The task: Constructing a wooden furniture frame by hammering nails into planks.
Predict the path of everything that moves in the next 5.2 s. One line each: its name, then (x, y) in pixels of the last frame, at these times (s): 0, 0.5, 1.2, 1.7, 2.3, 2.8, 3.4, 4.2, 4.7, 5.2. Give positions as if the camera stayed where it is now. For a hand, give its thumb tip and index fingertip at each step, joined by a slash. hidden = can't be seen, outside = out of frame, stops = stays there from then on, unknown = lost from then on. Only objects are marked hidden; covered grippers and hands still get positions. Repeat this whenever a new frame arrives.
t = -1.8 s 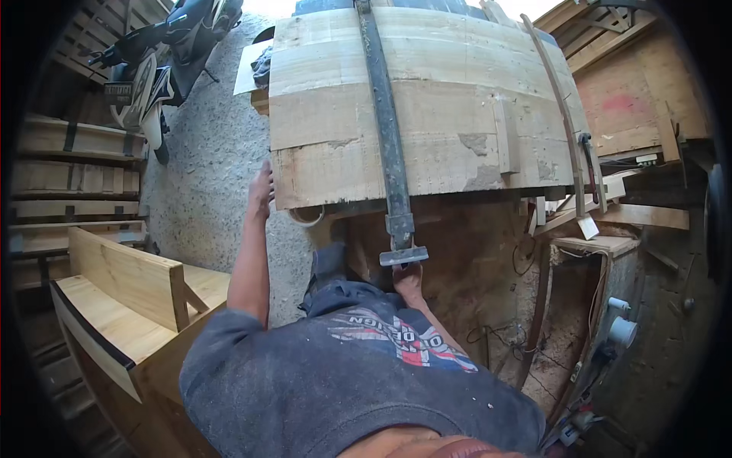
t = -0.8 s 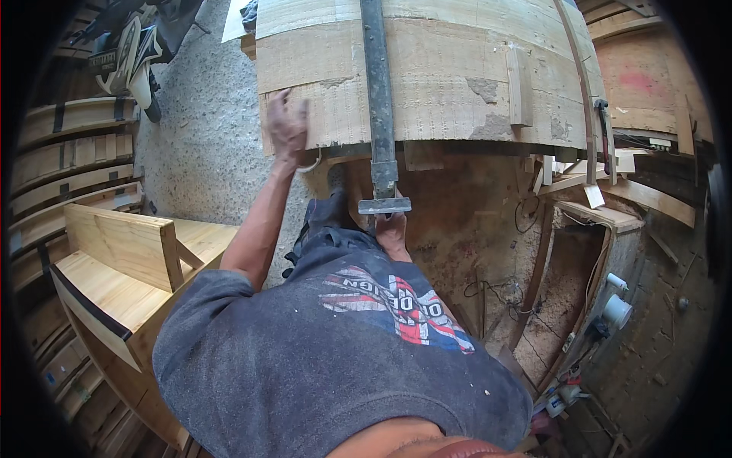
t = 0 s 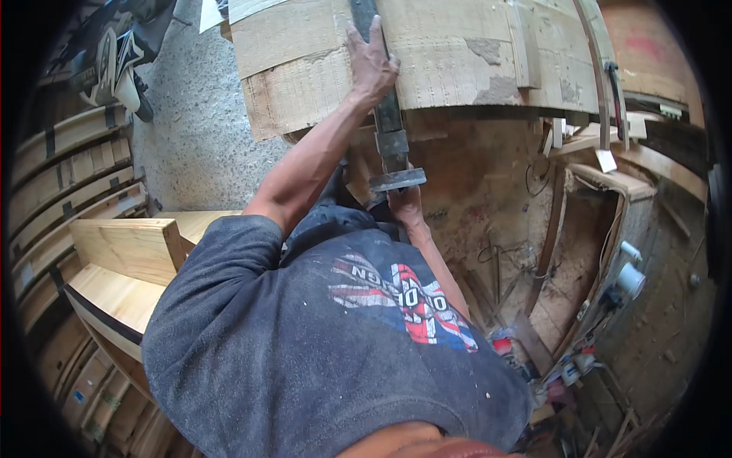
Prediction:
long metal bar clamp: (373, 57) (368, 22) (378, 73) (378, 73) (378, 73) (393, 74) (385, 62) (379, 63) (401, 24) (369, 38)
short wooden block: (526, 46) (526, 46) (513, 48) (328, 170) (332, 143) (344, 130) (344, 126) (343, 125) (360, 125) (347, 129)
left hand: (395, 60)/(376, 21) (401, 69)/(377, 31) (298, 162)/(290, 155) (278, 180)/(304, 161) (308, 140)/(315, 136) (326, 118)/(332, 117) (322, 111)/(333, 111) (321, 110)/(332, 112) (340, 105)/(348, 107) (327, 114)/(335, 116)
right hand: (388, 189)/(393, 168) (396, 194)/(399, 176) (504, 72)/(527, 62) (378, 175)/(364, 137) (418, 223)/(432, 203) (412, 209)/(426, 193) (380, 196)/(375, 196) (465, 220)/(449, 199) (395, 184)/(399, 182) (404, 230)/(402, 215)

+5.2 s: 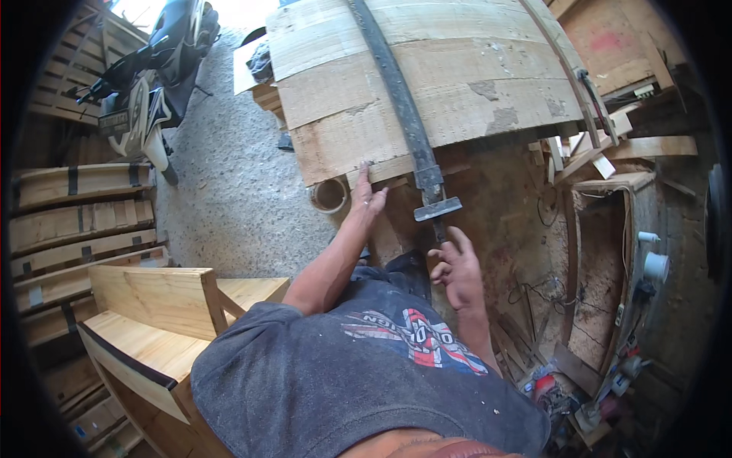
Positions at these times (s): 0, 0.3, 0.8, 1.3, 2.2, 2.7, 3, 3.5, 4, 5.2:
long metal bar clamp: (395, 86) (383, 78) (366, 76) (413, 109) (390, 74) stops
claw hammer with red and black handle: (594, 100) (594, 100) (594, 100) (594, 100) (594, 100) (594, 100) (595, 85) outside (295, 23) (308, 28)
left hand: (361, 160)/(365, 166) (346, 161)/(354, 162) (349, 165)/(365, 167) (297, 137)/(294, 145) (290, 150)/(287, 164) (287, 161)/(289, 173) (267, 142)/(271, 162) (286, 40)/(286, 55) (301, 43)/(303, 50) (290, 51)/(293, 54)
right hand: (452, 242)/(445, 234) (479, 227)/(476, 232) (382, 234)/(362, 239) (392, 231)/(392, 225) (489, 209)/(480, 193) (601, 125)/(607, 131) (601, 109)/(604, 108) (533, 62)/(540, 47) (361, 63)/(368, 50) (342, 70)/(352, 63)

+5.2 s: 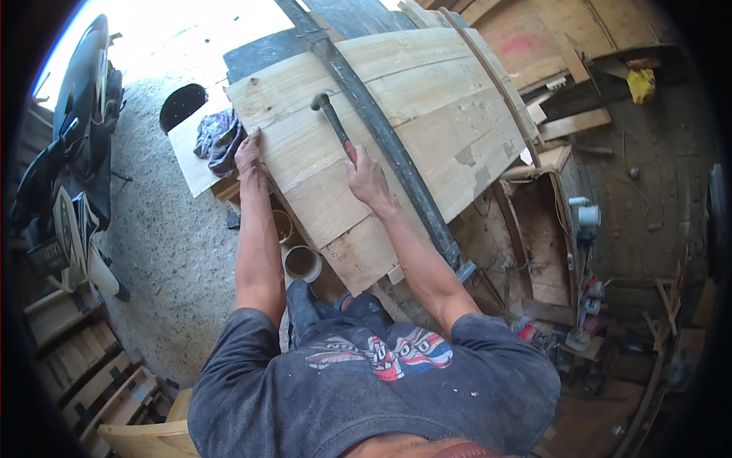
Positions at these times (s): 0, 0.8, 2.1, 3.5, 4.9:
claw hammer with red and black handle: (337, 128) (362, 123) (355, 182) (408, 198) (404, 238)
left hand: (256, 127)/(256, 128) (254, 127)/(254, 130) (288, 162)/(282, 168) (295, 193)/(294, 199) (290, 172)/(273, 168)
right hand: (347, 160)/(356, 151) (365, 153)/(373, 151) (365, 212)/(374, 207) (402, 237)/(409, 231) (427, 294)/(429, 291)

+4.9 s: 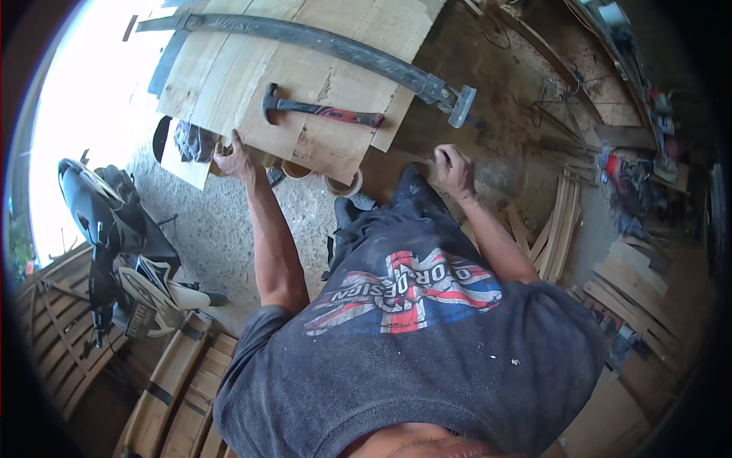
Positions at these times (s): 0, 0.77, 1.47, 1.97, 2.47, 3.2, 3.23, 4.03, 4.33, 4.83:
long metal bar clamp: (332, 46) (294, 45) (345, 36) (323, 32) (337, 43) (319, 56) (317, 58) (325, 42) (322, 48) (364, 29)
left hand: (246, 122)/(236, 130) (426, 107)/(430, 84) (429, 106)/(432, 86) (427, 108)/(438, 87) (316, 16)/(292, 9) (252, 28)/(225, 32) (253, 28)/(224, 33) (279, 152)/(292, 158) (284, 155)/(298, 166) (276, 168)/(290, 185)
right hand: (445, 151)/(447, 146) (440, 143)/(436, 148) (479, 157)/(485, 153) (506, 59)/(500, 70) (502, 48)/(500, 63) (476, 67)/(473, 71) (477, 71)/(472, 75) (444, 192)/(451, 182) (444, 205)/(451, 197) (509, 141)/(517, 139)

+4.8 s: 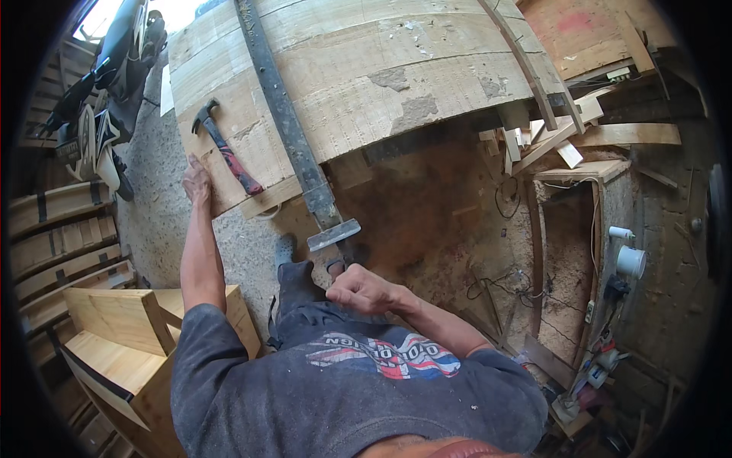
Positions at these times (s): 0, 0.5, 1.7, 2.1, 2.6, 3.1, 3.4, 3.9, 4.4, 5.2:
long metal bar clamp: (278, 103) (263, 93) (261, 71) stops
claw hammer with red and black handle: (225, 150) (225, 150) outside (363, 27) (373, 38) (394, 119) (481, 184) (523, 175) (584, 80) (610, 15)
left hand: (191, 155)/(199, 173) (198, 152)/(211, 166) (202, 95)/(209, 100) (203, 97)/(209, 102) (202, 94)/(209, 99) (195, 95)/(199, 100) (199, 80)/(186, 85) (380, 99)/(372, 90) (507, 30)/(498, 17) (512, 38)/(501, 22)
right hand: (321, 298)/(348, 302) (330, 275)/(331, 297) (281, 15)/outside (366, 52)/(372, 65) (367, 62)/(373, 76) (386, 153)/(390, 167) (465, 212)/(464, 222) (518, 203)/(516, 204) (582, 106)/(578, 106) (591, 16)/(588, 21)

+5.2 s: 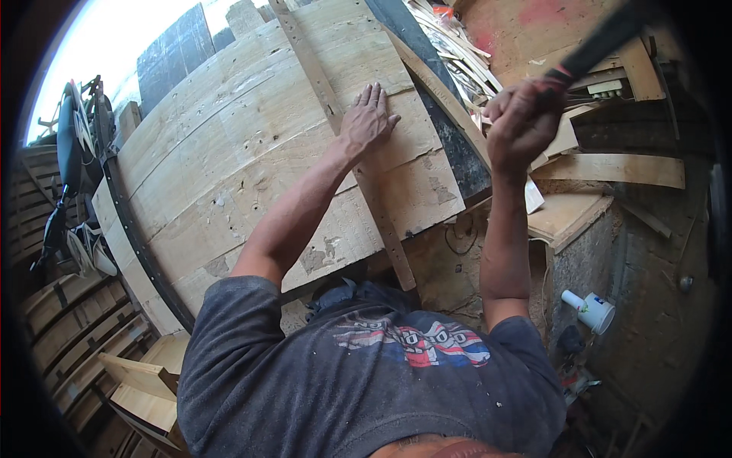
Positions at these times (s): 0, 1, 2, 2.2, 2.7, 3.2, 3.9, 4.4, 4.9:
claw hammer with red and black handle: (578, 63) (391, 69) (401, 151) (409, 163) (409, 163) hidden hidden hidden hidden
left hand: (395, 113)/(379, 87) (378, 49)/(374, 39) (361, 37)/(371, 24) (376, 46)/(382, 34) (496, 222)/(499, 218) (491, 288)/(483, 282) (502, 313)/(496, 309) (497, 336)/(491, 332) (510, 345)/(509, 340)
right hand: (516, 83)/(511, 88) (398, 115)/(407, 115) (407, 202)/(421, 191) (451, 235)/(461, 229) (514, 326)/(515, 326) (526, 375)/(526, 374) (534, 405)/(531, 402) (533, 402)/(531, 401) (536, 415)/(535, 414)

